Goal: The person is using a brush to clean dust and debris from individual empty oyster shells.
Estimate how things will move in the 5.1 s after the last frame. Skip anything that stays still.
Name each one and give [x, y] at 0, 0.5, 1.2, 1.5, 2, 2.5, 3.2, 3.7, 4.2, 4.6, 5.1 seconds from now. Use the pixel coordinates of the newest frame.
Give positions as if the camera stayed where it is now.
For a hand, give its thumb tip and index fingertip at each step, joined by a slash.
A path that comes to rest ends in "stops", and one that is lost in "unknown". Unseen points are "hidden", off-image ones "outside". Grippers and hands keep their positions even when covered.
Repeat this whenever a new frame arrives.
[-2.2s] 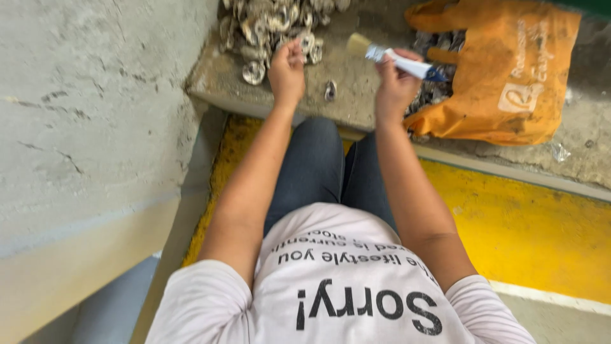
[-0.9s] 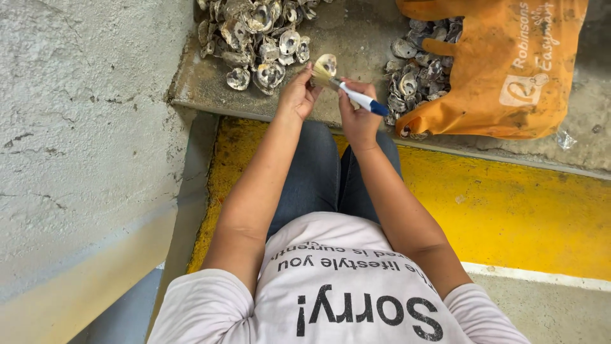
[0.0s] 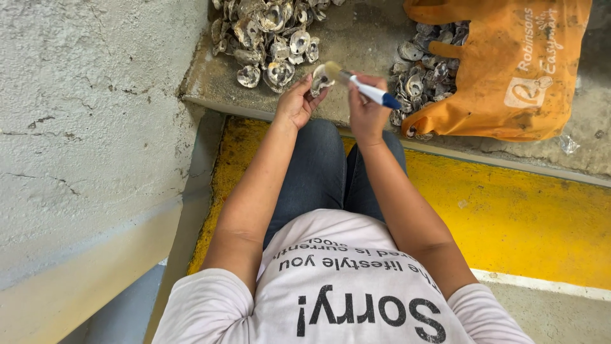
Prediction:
white and blue paintbrush: [365, 88] [396, 82] [433, 66] [427, 69] [372, 69] [358, 73] [357, 70] [345, 78] [357, 73] [361, 68] [353, 73]
flat pale oyster shell: [411, 51] [411, 51] [411, 51] [374, 51] [327, 57] [309, 71] [310, 72] [311, 74] [308, 58] [307, 54] [306, 61]
left hand: [309, 76]/[316, 77] [252, 11]/[253, 2] [375, 65]/[380, 54] [370, 60]/[371, 54] [325, 62]/[332, 46] [302, 75]/[306, 60] [305, 72]/[305, 68] [312, 76]/[311, 61] [312, 69]/[309, 55] [316, 62]/[312, 41] [307, 63]/[304, 57]
right hand: [350, 83]/[356, 80] [385, 78]/[393, 72] [427, 59]/[436, 58] [417, 66]/[425, 61] [365, 70]/[369, 65] [352, 73]/[355, 66] [350, 70]/[353, 65] [340, 79]/[342, 73] [351, 74]/[355, 68] [356, 69]/[360, 63] [346, 76]/[350, 70]

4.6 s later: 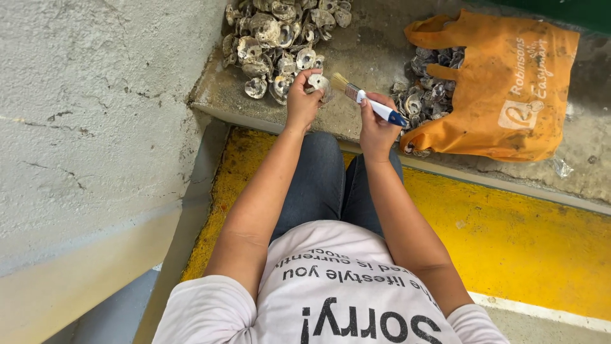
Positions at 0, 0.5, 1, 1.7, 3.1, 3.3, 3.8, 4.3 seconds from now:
left hand: [325, 90]/[322, 70] [316, 90]/[313, 83] [316, 87]/[318, 79] [323, 85]/[327, 77] [323, 85]/[325, 77] [324, 85]/[326, 77] [323, 95]/[326, 82] [321, 95]/[318, 72]

